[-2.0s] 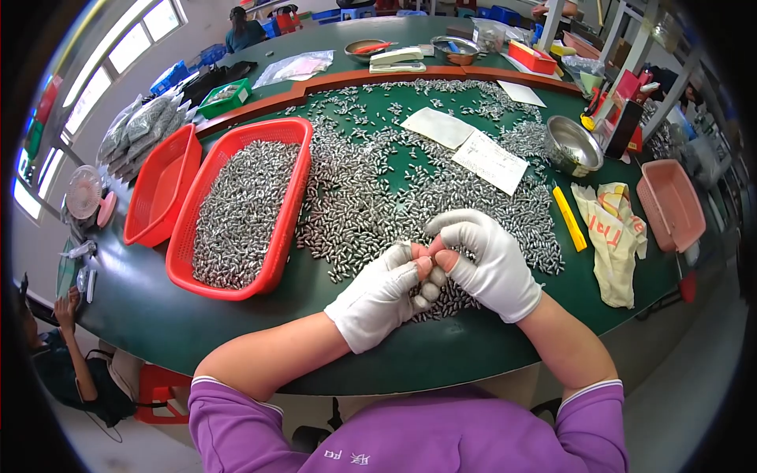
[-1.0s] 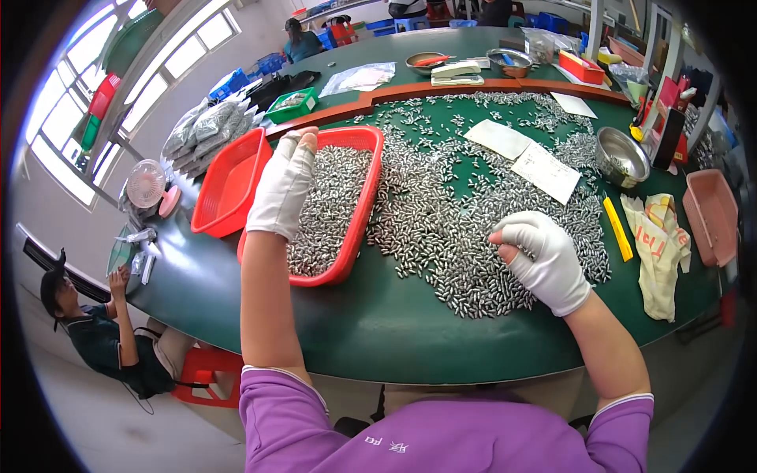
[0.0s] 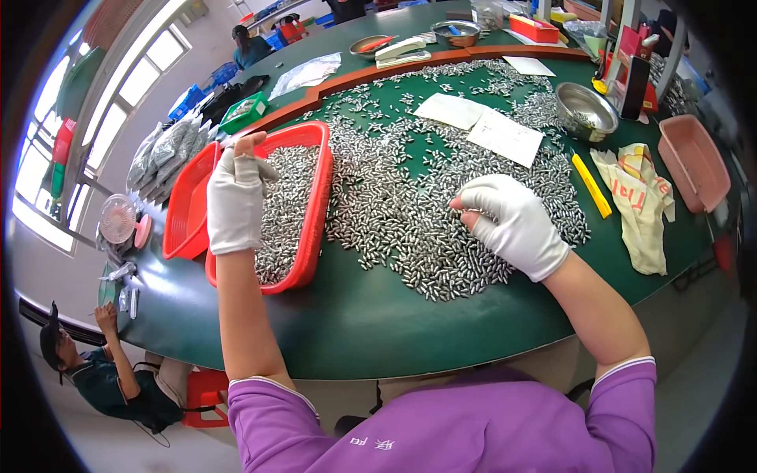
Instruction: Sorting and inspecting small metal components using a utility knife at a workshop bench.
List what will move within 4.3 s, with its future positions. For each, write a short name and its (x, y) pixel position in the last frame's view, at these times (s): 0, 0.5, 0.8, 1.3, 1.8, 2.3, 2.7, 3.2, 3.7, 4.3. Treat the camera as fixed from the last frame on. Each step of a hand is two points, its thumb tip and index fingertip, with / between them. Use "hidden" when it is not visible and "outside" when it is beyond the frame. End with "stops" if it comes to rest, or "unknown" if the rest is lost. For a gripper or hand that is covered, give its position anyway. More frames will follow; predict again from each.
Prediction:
left hand: (258, 138)/(266, 136) (442, 293)/(438, 255) (434, 280)/(438, 230) (437, 275)/(434, 221) unknown
right hand: (468, 218)/(462, 205) (476, 231)/(463, 225) (471, 237)/(463, 220) (469, 218)/(462, 202) (464, 220)/(456, 206) (456, 218)/(457, 206) (445, 253)/(440, 236) (445, 250)/(447, 234) (449, 248)/(450, 237) (479, 183)/(481, 178)

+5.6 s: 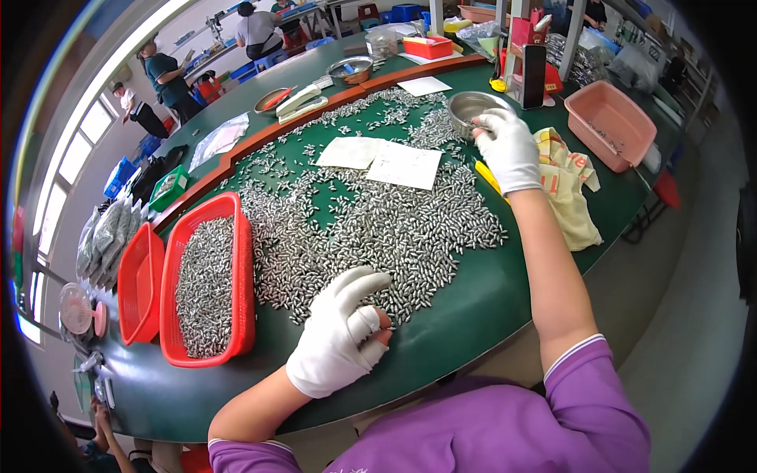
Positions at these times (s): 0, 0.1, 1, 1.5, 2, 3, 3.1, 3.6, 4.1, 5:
yellow utility knife: (491, 180) (491, 180) (502, 181) (496, 326) (431, 359) (427, 359) (460, 317) (522, 190) (527, 201) (527, 201)
left hand: (383, 334)/(377, 322) (387, 345)/(387, 333) (397, 360)/(393, 351) (385, 357)/(390, 345) (384, 355)/(382, 351) (387, 356)/(384, 351) (388, 353)/(385, 350) (383, 337)/(383, 333) (380, 333)/(385, 331) (333, 296)/(341, 289)
right hand: (472, 130)/(479, 124) (483, 122)/(489, 119) (515, 185)/(517, 183) (516, 354)/(501, 308) (471, 390)/(440, 353) (465, 386)/(433, 352) (490, 345)/(473, 305) (532, 214)/(528, 191) (403, 227)/(400, 206) (352, 302)/(344, 282)

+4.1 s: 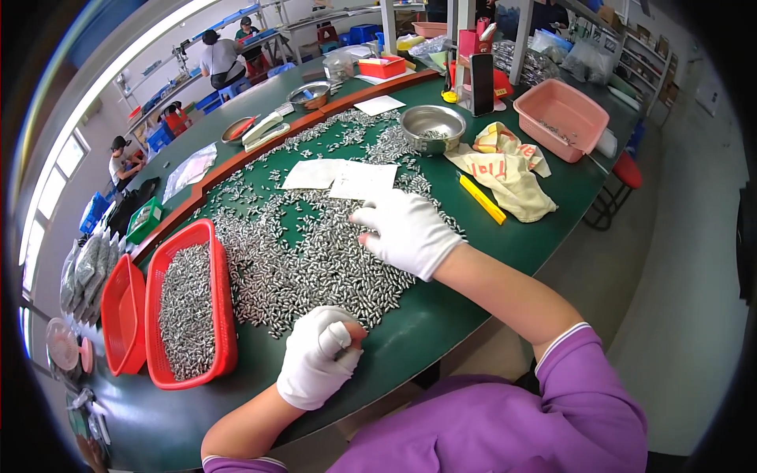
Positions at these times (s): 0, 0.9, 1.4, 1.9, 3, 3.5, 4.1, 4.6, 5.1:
left hand: (352, 339)/(355, 335) (302, 306)/(310, 301) (311, 301)/(311, 300) (308, 296)/(313, 294) (298, 293)/(311, 293) (288, 290)/(297, 293) (302, 296)/(306, 292) (312, 295)/(313, 290) (312, 292)/(313, 295)
right hand: (362, 238)/(358, 219) (320, 310)/(310, 290) (321, 305)/(313, 288) (323, 296)/(320, 281) (325, 275)/(320, 267) (348, 262)/(341, 256) (341, 260)/(338, 253) (325, 289)/(321, 277) (326, 295)/(321, 283)

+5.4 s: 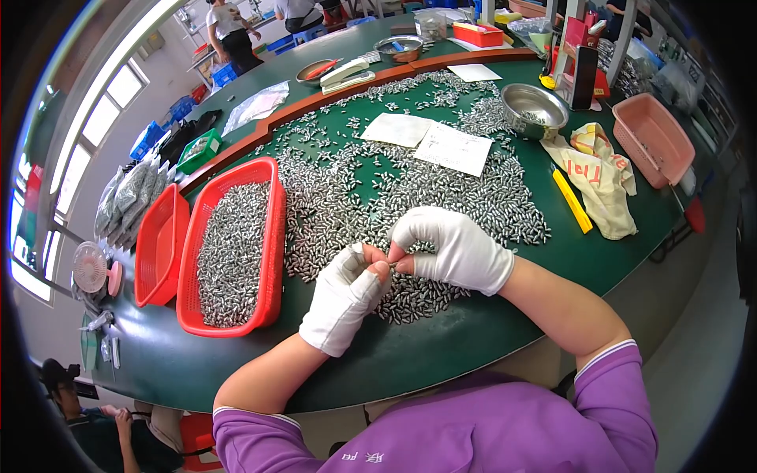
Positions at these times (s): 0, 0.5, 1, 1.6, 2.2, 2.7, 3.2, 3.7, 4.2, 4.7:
left hand: (389, 259)/(382, 262) (385, 260)/(384, 269) (390, 262)/(392, 264) (387, 262)/(384, 266) (381, 267)/(376, 265) (377, 269)/(372, 264) (375, 269)/(376, 272) (372, 269)/(373, 274) (406, 320)/(401, 313) (424, 347)/(415, 339)
right hand: (398, 271)/(398, 256) (398, 271)/(397, 257) (398, 278)/(399, 261) (399, 271)/(400, 258) (395, 272)/(402, 259) (388, 271)/(396, 255) (383, 270)/(389, 254) (404, 211)/(410, 203) (430, 167)/(433, 167) (458, 144)/(462, 131)

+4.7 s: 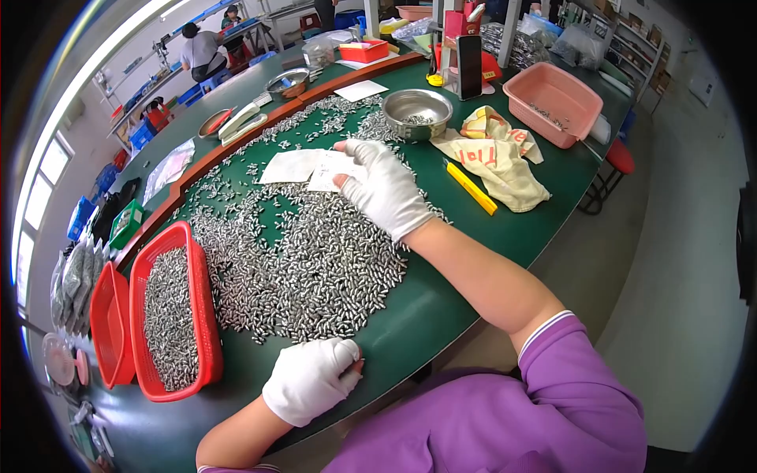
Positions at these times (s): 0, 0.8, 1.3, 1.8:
yellow utility knife: (471, 188) (469, 173) (425, 361) (384, 364)
right hand: (338, 170)/(341, 156) (481, 180)/(489, 170) (445, 378)/(420, 339) (426, 389)/(384, 354)

